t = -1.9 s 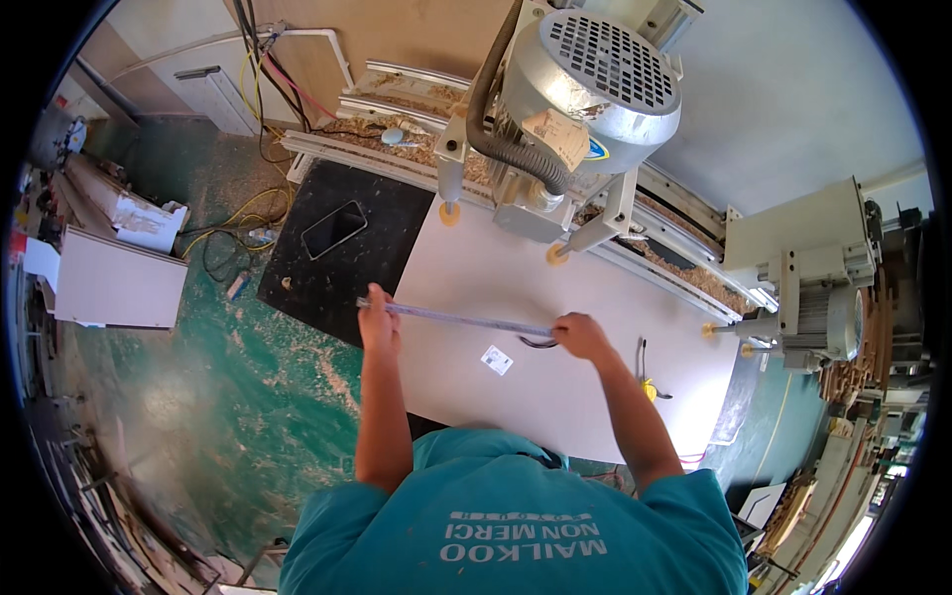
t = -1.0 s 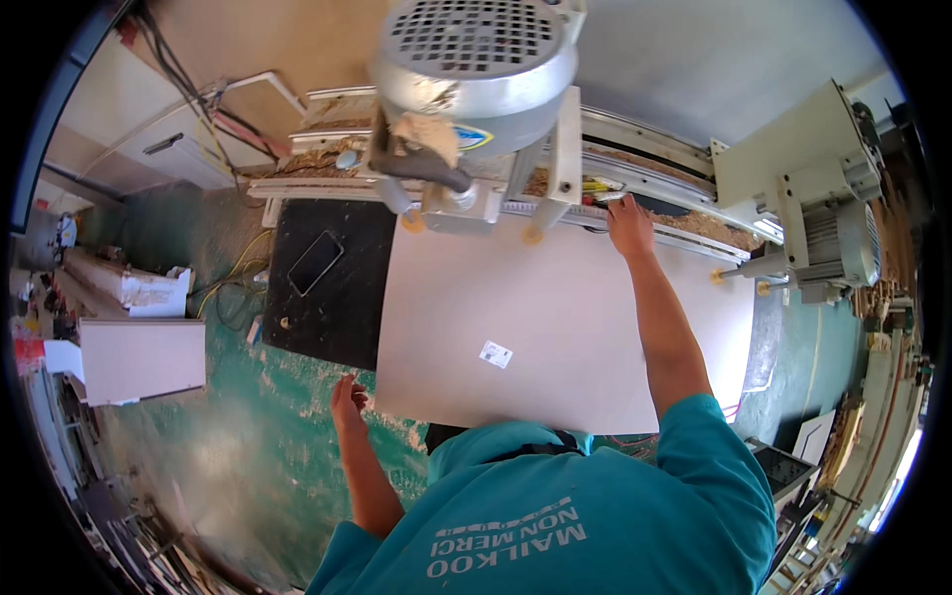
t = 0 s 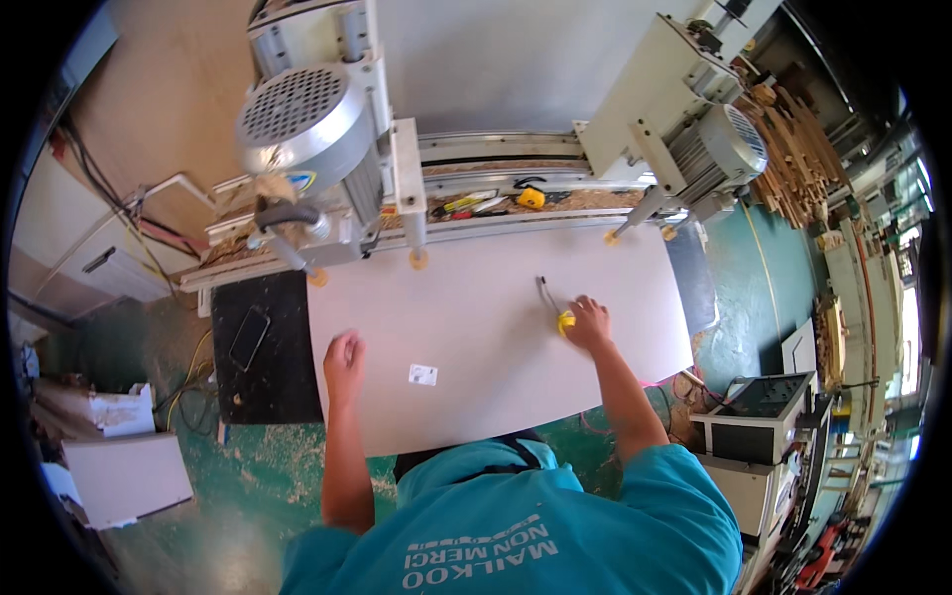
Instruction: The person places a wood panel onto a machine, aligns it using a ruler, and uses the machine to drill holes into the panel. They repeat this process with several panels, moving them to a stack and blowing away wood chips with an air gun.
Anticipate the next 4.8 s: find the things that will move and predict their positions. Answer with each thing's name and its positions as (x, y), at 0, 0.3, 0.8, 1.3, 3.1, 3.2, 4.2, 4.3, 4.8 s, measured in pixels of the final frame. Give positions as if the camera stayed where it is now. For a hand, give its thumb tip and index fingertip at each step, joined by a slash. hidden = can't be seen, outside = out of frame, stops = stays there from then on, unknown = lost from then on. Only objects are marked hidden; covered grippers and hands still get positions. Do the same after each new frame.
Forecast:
yellow air gun with pink hose: (567, 321) (567, 326) (567, 326) (567, 326) (569, 329) (576, 334) (704, 472) (731, 465) (664, 482)
yellow tape measure: (531, 198) (531, 203) (504, 353) (459, 358) (475, 200) stops
left hand: (360, 341)/(355, 334) (386, 428)/(382, 426) (501, 356)/(491, 347) (420, 365)/(420, 370) (333, 369)/(322, 362) (333, 368)/(322, 361) (464, 431)/(461, 409) (462, 433)/(461, 404) (485, 404)/(482, 372)
right hand: (572, 324)/(570, 303) (536, 216)/(538, 191) (508, 346)/(506, 326) (456, 370)/(459, 357) (579, 354)/(584, 315) (589, 363)/(595, 326) (693, 478)/(687, 479) (717, 462)/(711, 461) (647, 475)/(643, 468)

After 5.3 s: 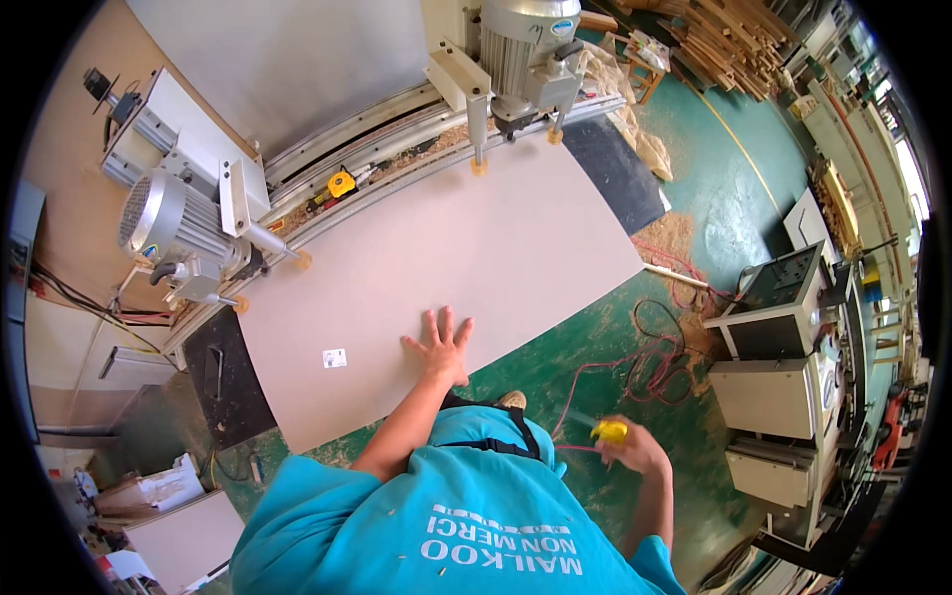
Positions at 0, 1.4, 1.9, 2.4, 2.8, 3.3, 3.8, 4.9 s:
plain beige wood panel with white label: (439, 283) (439, 283) (439, 283) (439, 283) (437, 282) (435, 322) (432, 301) (385, 236)
yellow air gun with pink hose: (610, 431) (688, 485) (737, 358) (530, 422) (473, 468) (675, 355) (627, 430) (477, 418)
left hand: (463, 381)/(469, 320) (536, 257)/(563, 213) (337, 388)/(320, 375) (288, 416)/(292, 424) (305, 423)/(317, 429) (338, 458)/(328, 461) (434, 416)/(447, 387) (268, 345)/(295, 313)
right hand: (602, 440)/(605, 422) (672, 494)/(686, 476) (721, 359)/(737, 357) (532, 425)/(536, 411) (475, 478)/(478, 459) (670, 377)/(673, 385) (658, 383)/(657, 378) (473, 414)/(469, 385)

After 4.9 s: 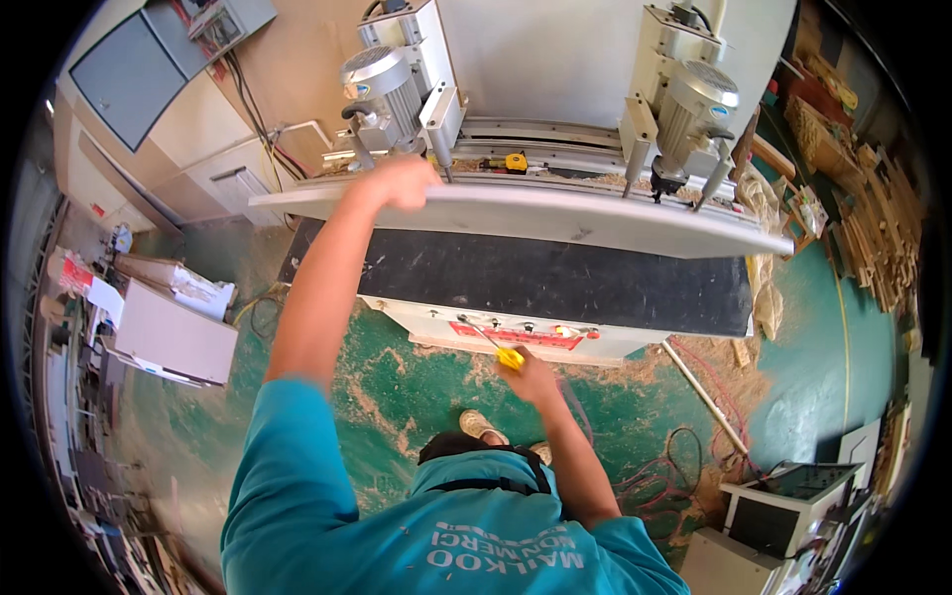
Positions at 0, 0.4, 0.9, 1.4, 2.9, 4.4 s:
plain beige wood panel with white label: (528, 216) (522, 333) (511, 343) (535, 336) (277, 372) (194, 350)
yellow air gun with pink hose: (510, 357) (675, 453) (771, 315) hidden hidden hidden
left hand: (413, 201)/(444, 198) (463, 402)/(484, 390) (452, 404)/(439, 384) (447, 408)/(456, 401) (258, 464)/(253, 444) (169, 385)/(175, 379)
right hand: (504, 371)/(516, 353) (658, 467)/(669, 452) (762, 325)/(769, 307) (710, 245)/(714, 245) (220, 280)/(214, 275) (133, 328)/(128, 342)

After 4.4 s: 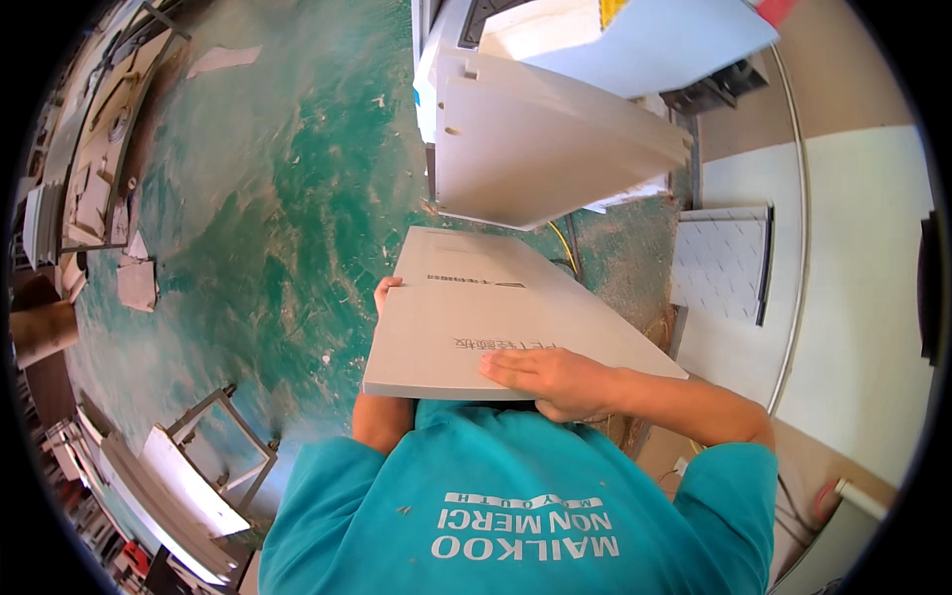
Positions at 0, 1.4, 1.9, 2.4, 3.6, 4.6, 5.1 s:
plain beige wood panel with white label: (491, 315) (554, 193) (522, 172) stops
left hand: (395, 273)/(415, 264) (431, 176)/(465, 178) (371, 266)/(370, 270) (417, 398)/(419, 397) (284, 372)/(279, 364) (408, 477)/(410, 473) (364, 542)/(368, 538)
right hand: (541, 386)/(485, 367) (586, 190)/(563, 172) (588, 210)/(566, 196) (507, 236)/(484, 229) (449, 245)/(452, 242) (265, 488)/(273, 492) (241, 504)/(243, 503)

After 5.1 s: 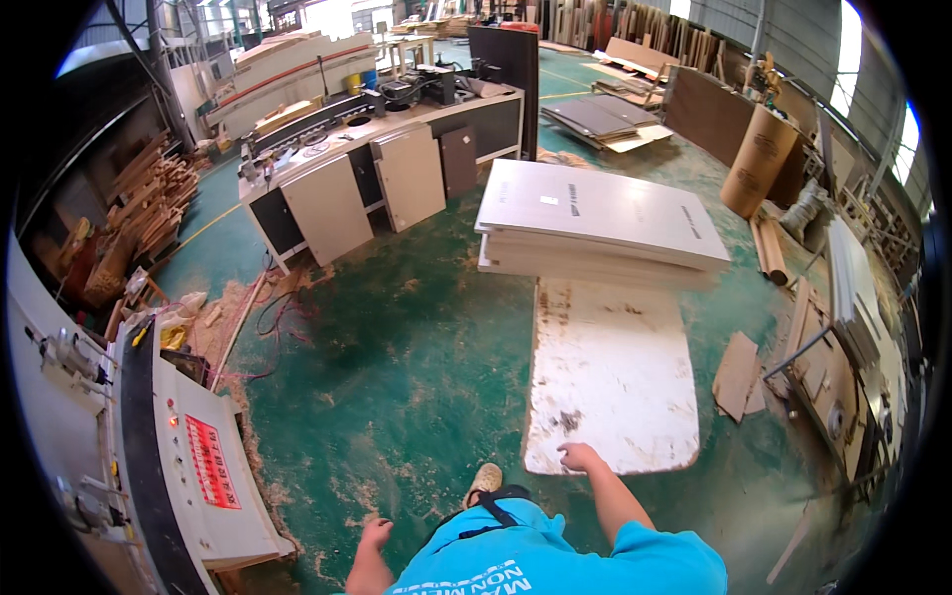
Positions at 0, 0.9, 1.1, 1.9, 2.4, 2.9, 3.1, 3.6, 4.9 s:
beige wood panel with printed logos: (602, 208) (602, 208) (602, 208) (583, 214) (518, 240) (404, 261) (364, 280) (244, 327) (159, 425)
left hand: (387, 523)/(385, 520) (365, 305)/(366, 309) (423, 213)/(427, 216) (502, 184)/(500, 186) (451, 208)/(454, 219) (477, 199)/(477, 213) (464, 226)/(465, 242) (356, 375)/(358, 389) (209, 504)/(222, 507)
right hand: (556, 459)/(550, 448) (494, 375)/(500, 374) (474, 379)/(481, 382) (467, 244)/(473, 251) (393, 270)/(397, 283) (280, 301)/(279, 304) (251, 289)/(257, 294) (229, 248)/(236, 252) (169, 336)/(176, 336)

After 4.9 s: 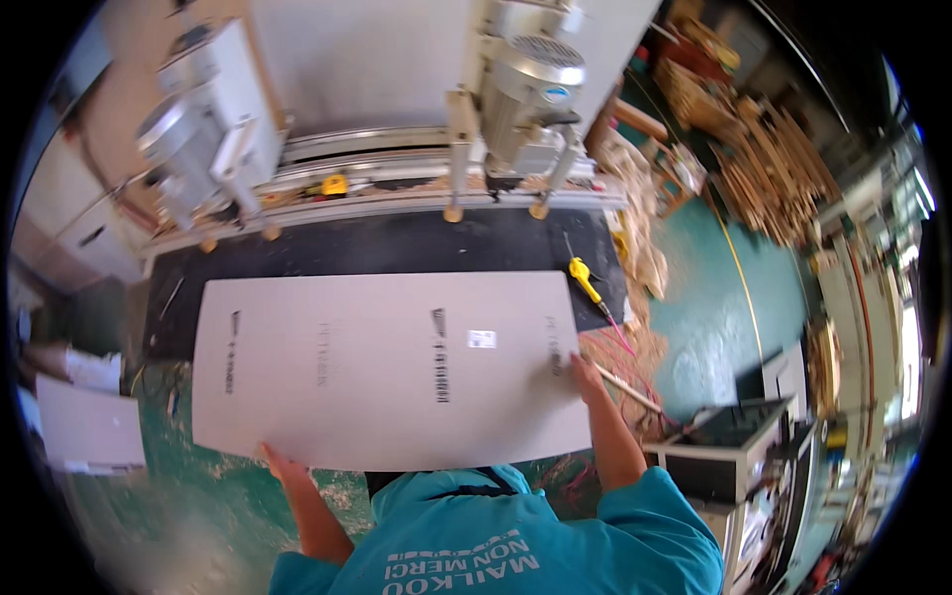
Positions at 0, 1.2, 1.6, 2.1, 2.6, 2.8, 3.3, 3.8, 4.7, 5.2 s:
beige wood panel with printed logos: (387, 367) (417, 335) (421, 338) (380, 336) (371, 330) (383, 330) (426, 329) stops
yellow air gun with pink hose: (580, 274) (662, 355) (585, 402) (425, 353) (341, 390) (363, 349) (679, 441) (545, 409) (407, 381) (423, 383)
small thin metal blade: hidden hidden hidden hidden hidden hidden hidden hidden (577, 138) (569, 247)
left hand: (267, 433)/(279, 428) (473, 404)/(466, 405) (404, 411)/(408, 414) (267, 418)/(267, 427) (241, 417)/(250, 415) (278, 413)/(283, 411) (498, 440)/(498, 444) (559, 423)/(549, 411) (427, 394)/(417, 388) (438, 392)/(418, 395)
right hand: (580, 358)/(583, 359) (651, 374)/(652, 377) (587, 395)/(590, 396) (451, 382)/(451, 381) (360, 392)/(363, 390) (370, 364)/(373, 363) (653, 434)/(653, 432) (633, 384)/(643, 370) (577, 147)/(583, 147) (575, 255)/(577, 255)

